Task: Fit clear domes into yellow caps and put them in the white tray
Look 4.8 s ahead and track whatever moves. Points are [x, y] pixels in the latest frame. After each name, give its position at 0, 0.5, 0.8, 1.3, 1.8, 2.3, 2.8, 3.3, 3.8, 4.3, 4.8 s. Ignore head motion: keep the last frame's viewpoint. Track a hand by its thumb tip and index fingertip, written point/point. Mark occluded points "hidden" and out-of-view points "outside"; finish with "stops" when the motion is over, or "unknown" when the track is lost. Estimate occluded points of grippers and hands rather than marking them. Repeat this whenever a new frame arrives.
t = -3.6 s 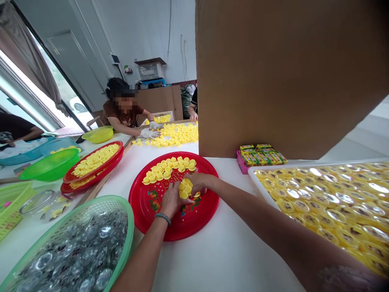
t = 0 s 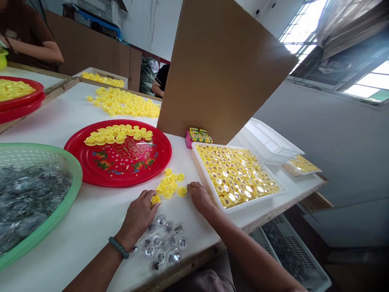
yellow cap: [156, 200] [155, 199] [155, 198] [156, 199] [157, 200] [157, 201] [157, 202] [157, 203] [159, 203] [164, 206] [169, 207]
clear printed dome: hidden hidden hidden hidden hidden hidden hidden hidden hidden [170, 229] [175, 208]
left hand: [156, 201]/[157, 195] [157, 200]/[157, 195] [156, 200]/[156, 196] [156, 200]/[157, 195] [156, 201]/[157, 197] [158, 202]/[159, 197] [158, 204]/[159, 199] [158, 204]/[159, 197] [158, 206]/[161, 197] [164, 210]/[169, 200] [171, 199]/[172, 210]
right hand: [192, 191]/[189, 194] [187, 175]/[182, 176] [186, 175]/[182, 174] [185, 159]/[182, 158] [178, 156]/[174, 155] [198, 188]/[194, 187] [206, 214]/[198, 216] [166, 159]/[162, 153] [170, 221]/[165, 215] [170, 230]/[168, 225] [180, 209]/[177, 205]

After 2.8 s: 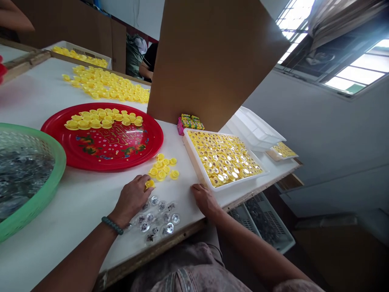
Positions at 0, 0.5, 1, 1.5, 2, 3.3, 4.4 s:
yellow cap: [150, 184] [150, 185] [152, 185] [157, 188] [162, 187] [163, 185] [163, 189]
clear printed dome: hidden hidden hidden [163, 207] [168, 187] [164, 183] [164, 188]
left hand: [151, 185]/[152, 181] [151, 186]/[151, 180] [151, 188]/[154, 180] [157, 191]/[161, 182] [164, 179]/[165, 190] [166, 187]/[162, 185] [156, 190]/[160, 190]
right hand: [197, 194]/[190, 195] [158, 141]/[153, 135] [163, 199]/[158, 194] [164, 208]/[161, 204] [172, 188]/[169, 185] [167, 183]/[164, 182] [171, 192]/[167, 185]

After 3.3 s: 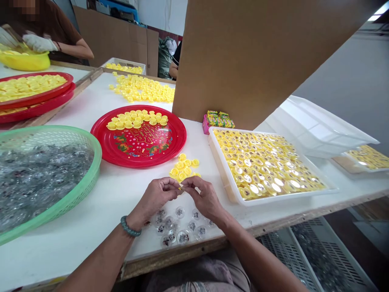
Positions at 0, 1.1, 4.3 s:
left hand: [184, 192]/[181, 189] [175, 192]/[179, 192] [191, 182]/[183, 182]
right hand: [185, 188]/[182, 186] [191, 197]/[186, 188] [298, 154]/[289, 149]

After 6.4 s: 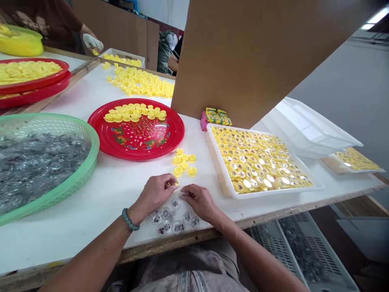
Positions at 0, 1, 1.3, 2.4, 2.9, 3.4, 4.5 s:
yellow cap: [175, 184] [175, 176] [171, 181] [182, 190] stops
clear printed dome: [182, 195] [175, 179] [176, 178] [181, 187] stops
left hand: [176, 186]/[178, 185] [177, 172]/[173, 175] [172, 171]/[171, 173] [178, 184]/[182, 177] [179, 187]/[181, 182] [185, 188]/[182, 182] [182, 185]/[179, 182]
right hand: [184, 197]/[181, 193] [174, 179]/[173, 175] [178, 180]/[177, 171] [185, 191]/[179, 189] [185, 192]/[180, 185] [183, 194]/[178, 187] [188, 188]/[184, 182]

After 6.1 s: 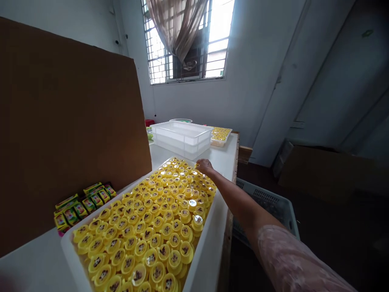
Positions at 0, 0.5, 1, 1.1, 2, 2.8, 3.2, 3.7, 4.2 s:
right hand: [195, 165]/[197, 164] [190, 165]/[191, 162] [164, 213]/[151, 204] outside unknown

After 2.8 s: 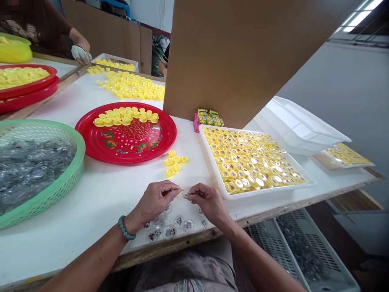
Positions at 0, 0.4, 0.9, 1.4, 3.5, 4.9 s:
clear printed dome: [186, 195] [182, 187] [178, 190] [176, 189] hidden hidden
left hand: [179, 191]/[184, 191] [181, 188]/[181, 188] [179, 185]/[178, 187] [170, 190]/[173, 182] unknown
right hand: [187, 196]/[190, 196] [185, 185]/[183, 184] [180, 193]/[177, 181] [183, 192]/[182, 183] unknown

